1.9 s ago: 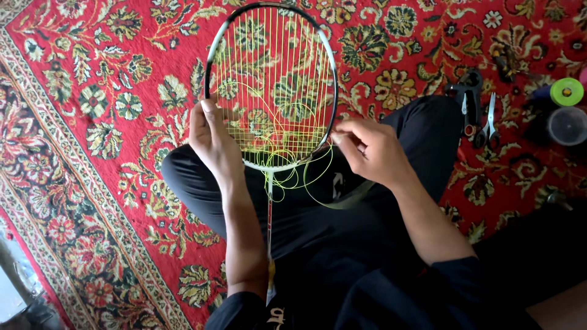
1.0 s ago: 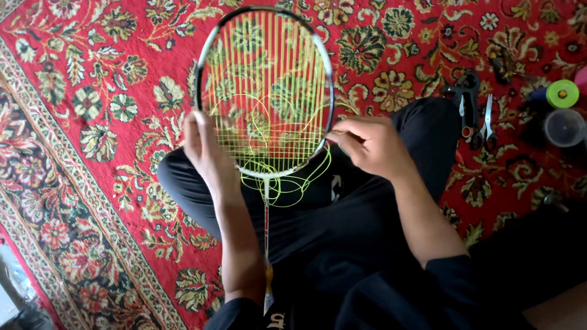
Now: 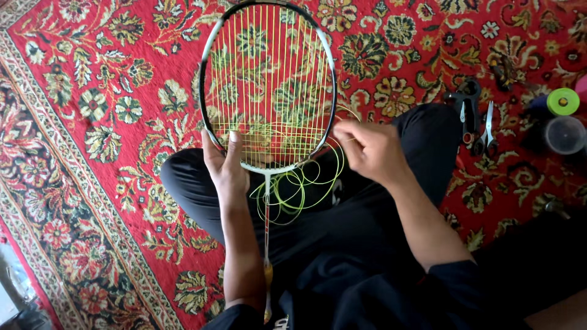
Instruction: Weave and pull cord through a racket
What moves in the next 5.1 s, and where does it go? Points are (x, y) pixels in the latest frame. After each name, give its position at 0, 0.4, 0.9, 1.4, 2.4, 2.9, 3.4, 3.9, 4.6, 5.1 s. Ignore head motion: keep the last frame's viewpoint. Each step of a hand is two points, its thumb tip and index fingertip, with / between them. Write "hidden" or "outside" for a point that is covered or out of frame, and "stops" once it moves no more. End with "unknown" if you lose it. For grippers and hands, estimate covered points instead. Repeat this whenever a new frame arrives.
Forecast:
black and white badminton racket: (268, 96) (251, 97) (275, 93) (266, 94) (273, 97) (240, 95) (271, 100) (236, 98) (274, 96) (277, 93)
neon yellow racket string: (303, 165) (302, 152) (303, 152) (312, 159) (311, 155) (304, 150) (315, 160) (314, 146) (313, 162) (317, 155)
left hand: (236, 133)/(207, 126) (220, 134)/(194, 127) (239, 132)/(218, 119) (234, 136)/(207, 127) (238, 139)/(215, 128) (208, 143)/(182, 135) (236, 142)/(214, 132) (206, 137)/(180, 128) (231, 137)/(219, 127) (239, 135)/(229, 127)
right hand: (339, 135)/(333, 136) (397, 111)/(391, 77) (345, 129)/(337, 127) (360, 125)/(358, 105) (339, 135)/(336, 126) (401, 92)/(398, 84) (342, 135)/(336, 134) (392, 91)/(398, 85) (349, 133)/(344, 132) (372, 117)/(386, 90)

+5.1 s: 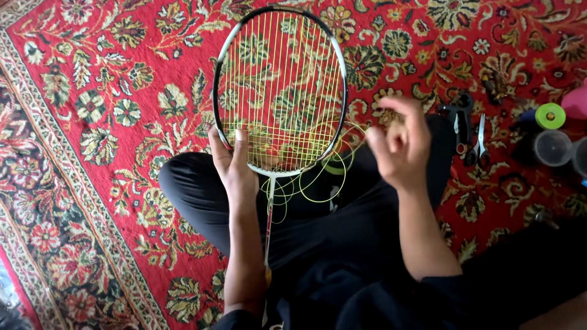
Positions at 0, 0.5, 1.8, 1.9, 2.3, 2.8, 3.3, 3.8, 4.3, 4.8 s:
black and white badminton racket: (279, 100) (301, 109) (259, 104) (263, 104) (217, 105) (252, 95) (284, 99) (256, 99) (276, 100) (244, 98)
neon yellow racket string: (316, 160) (323, 170) (296, 158) (291, 159) (297, 162) (307, 164) (316, 168) (315, 170) (317, 165) (303, 162)
left hand: (240, 139)/(230, 131) (254, 137)/(247, 128) (229, 136)/(212, 129) (230, 137)/(216, 129) (189, 138)/(183, 131) (224, 141)/(205, 135) (243, 135)/(238, 135) (216, 142)/(208, 142) (238, 141)/(231, 138) (212, 144)/(199, 138)
right hand: (371, 126)/(385, 100) (335, 168)/(342, 169) (319, 143)/(320, 138) (317, 143)/(318, 139) (381, 181)/(391, 195) (348, 142)/(352, 126) (351, 139)/(350, 137) (392, 116)/(402, 79) (348, 145)/(353, 134) (432, 92)/(425, 88)

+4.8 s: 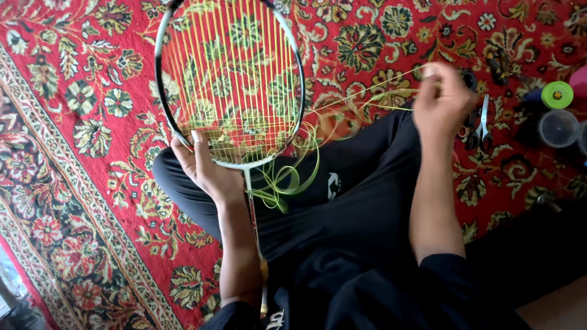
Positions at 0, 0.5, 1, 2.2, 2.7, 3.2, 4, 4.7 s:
black and white badminton racket: (232, 86) (273, 89) (242, 87) (267, 86) (233, 82) (271, 83) (253, 83) (269, 87)
neon yellow racket string: (298, 151) (311, 150) (305, 142) (311, 147) (315, 129) (311, 133) (326, 132) (307, 135)
left hand: (202, 136)/(188, 130) (230, 131)/(224, 129) (209, 129)/(198, 125) (225, 132)/(218, 128) (200, 134)/(190, 129) (229, 133)/(219, 128) (216, 131)/(203, 125) (228, 132)/(220, 130)
right hand: (431, 74)/(424, 69) (346, 137)/(339, 121) (421, 79)/(415, 74) (344, 129)/(340, 105) (415, 83)/(408, 78) (341, 124)/(335, 121) (369, 123)/(362, 96) (340, 127)/(336, 126)

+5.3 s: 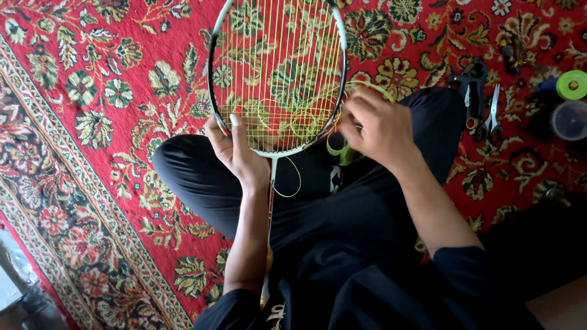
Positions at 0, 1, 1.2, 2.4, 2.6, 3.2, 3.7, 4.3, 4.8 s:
black and white badminton racket: (277, 73) (272, 74) (269, 74) (247, 76) (249, 76) (280, 80) (244, 78) (277, 80) (264, 82)
neon yellow racket string: (316, 119) (313, 124) (314, 121) (312, 116) (312, 119) (305, 122) (310, 117) (304, 125) (301, 120)
left hand: (235, 119)/(227, 118) (226, 120)/(214, 119) (225, 118)/(218, 116) (211, 125)/(202, 123) (213, 122)/(206, 119) (229, 122)/(225, 118) (205, 125)/(197, 121) (224, 122)/(223, 121) (221, 123)/(212, 122)
right hand: (344, 111)/(348, 117) (342, 117)/(344, 121) (348, 104)/(352, 107) (413, 71)/(411, 70) (403, 83)/(402, 58) (350, 121)/(345, 123) (387, 124)/(398, 60) (356, 120)/(342, 119) (381, 93)/(415, 36)

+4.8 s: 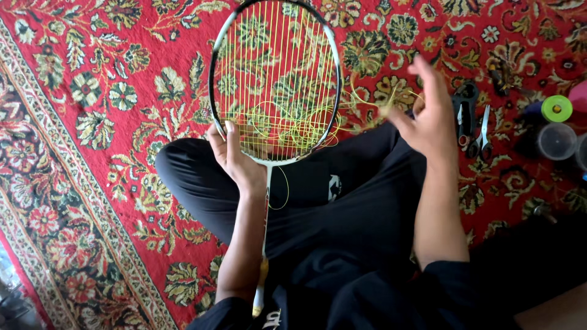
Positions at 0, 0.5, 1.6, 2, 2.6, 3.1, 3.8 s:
black and white badminton racket: (274, 90) (292, 97) (317, 100) (291, 92) (294, 90) (298, 93) (297, 94)
neon yellow racket string: (307, 128) (318, 144) (322, 134) (336, 133) (333, 144) (331, 148) (329, 147)
left hand: (230, 127)/(221, 125) (239, 129)/(238, 129) (265, 136)/(248, 119) (234, 125)/(223, 112) (234, 120)/(224, 106) (238, 120)/(228, 105) (236, 126)/(226, 112)
right hand: (385, 105)/(418, 55) (361, 153)/(349, 172) (391, 127)/(423, 140) (444, 94)/(450, 88) (375, 132)/(376, 127) (364, 137)/(365, 139) (366, 138)/(367, 142)

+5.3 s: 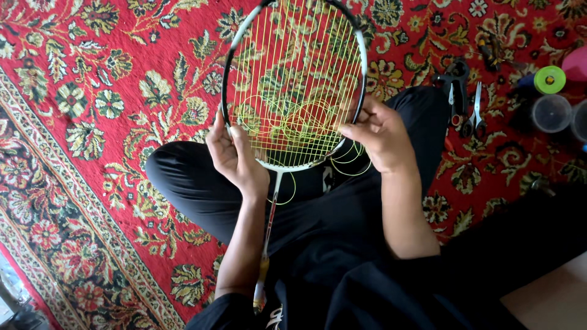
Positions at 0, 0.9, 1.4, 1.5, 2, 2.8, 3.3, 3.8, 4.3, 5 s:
black and white badminton racket: (293, 90) (308, 99) (301, 121) (300, 121) (307, 120) (319, 124) (322, 124) (324, 125) (328, 125) (324, 135)
left hand: (236, 130)/(224, 119) (282, 132)/(254, 108) (276, 151)/(248, 132) (278, 150)/(250, 130) (290, 148)/(260, 127) (300, 148)/(272, 126) (303, 150)/(276, 128) (305, 149)/(277, 124) (305, 149)/(271, 112) (294, 94)/(295, 88)
right hand: (341, 130)/(346, 105) (353, 110)/(352, 77) (346, 88)/(341, 54) (340, 83)/(336, 47) (338, 77)/(336, 45) (339, 77)/(331, 52) (332, 67)/(322, 43) (325, 69)/(314, 47) (320, 76)/(310, 60) (308, 95)/(303, 90)

